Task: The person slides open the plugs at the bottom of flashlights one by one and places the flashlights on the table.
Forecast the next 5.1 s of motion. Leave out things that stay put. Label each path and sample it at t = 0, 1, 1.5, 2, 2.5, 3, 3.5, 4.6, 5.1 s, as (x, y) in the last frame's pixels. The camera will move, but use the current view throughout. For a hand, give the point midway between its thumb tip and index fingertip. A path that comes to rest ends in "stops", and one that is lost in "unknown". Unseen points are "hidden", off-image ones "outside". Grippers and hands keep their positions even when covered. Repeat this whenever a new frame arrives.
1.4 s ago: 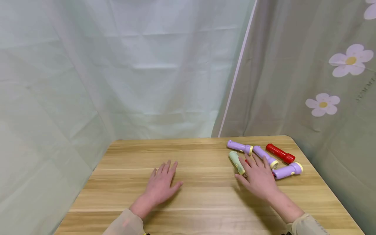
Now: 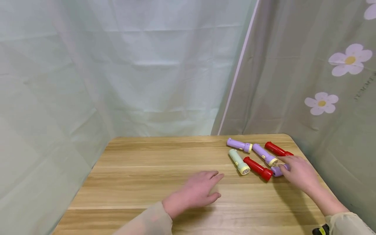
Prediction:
purple flashlight with yellow rim: (284, 169) (286, 169) (287, 173) (289, 176) (289, 177) (290, 177) (292, 178) (258, 161) (239, 163)
left hand: (216, 185) (236, 200) (244, 202) (246, 204) (246, 206) (245, 206) (240, 203) (206, 182) (198, 173)
right hand: (273, 163) (281, 170) (284, 175) (283, 178) (282, 179) (284, 181) (286, 183) (250, 164) (231, 164)

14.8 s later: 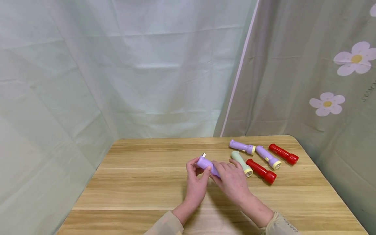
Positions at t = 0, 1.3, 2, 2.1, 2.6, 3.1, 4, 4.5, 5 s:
purple flashlight with yellow rim: (211, 167) (211, 168) (210, 168) (210, 168) (211, 167) (210, 167) (209, 166) (209, 165) (203, 164)

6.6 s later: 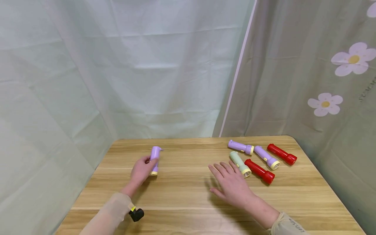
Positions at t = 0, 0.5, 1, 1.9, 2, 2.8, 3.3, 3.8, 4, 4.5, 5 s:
purple flashlight with yellow rim: (154, 161) (148, 160) (147, 161) stops
left hand: (148, 159) (141, 158) (139, 158) (137, 157) (137, 157) (140, 147) (159, 151) (179, 161) (188, 167) (209, 180) (229, 188)

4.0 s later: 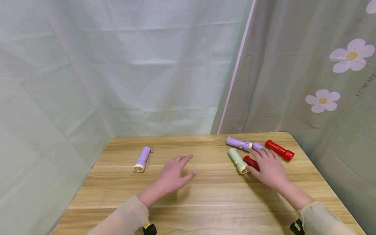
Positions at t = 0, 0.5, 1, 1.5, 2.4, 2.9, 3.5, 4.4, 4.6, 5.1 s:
purple flashlight with yellow rim: (259, 148) (259, 148) (264, 153) (264, 153) (264, 152) (264, 152) (264, 153) (268, 155) (269, 153) (268, 149)
left hand: (187, 164) (208, 177) (228, 185) (236, 193) (236, 196) (235, 197) (232, 196) (230, 193) (228, 191) (218, 179)
right hand: (243, 159) (255, 152) (256, 150) (257, 153) (259, 155) (259, 157) (258, 158) (262, 162) (263, 159) (258, 152)

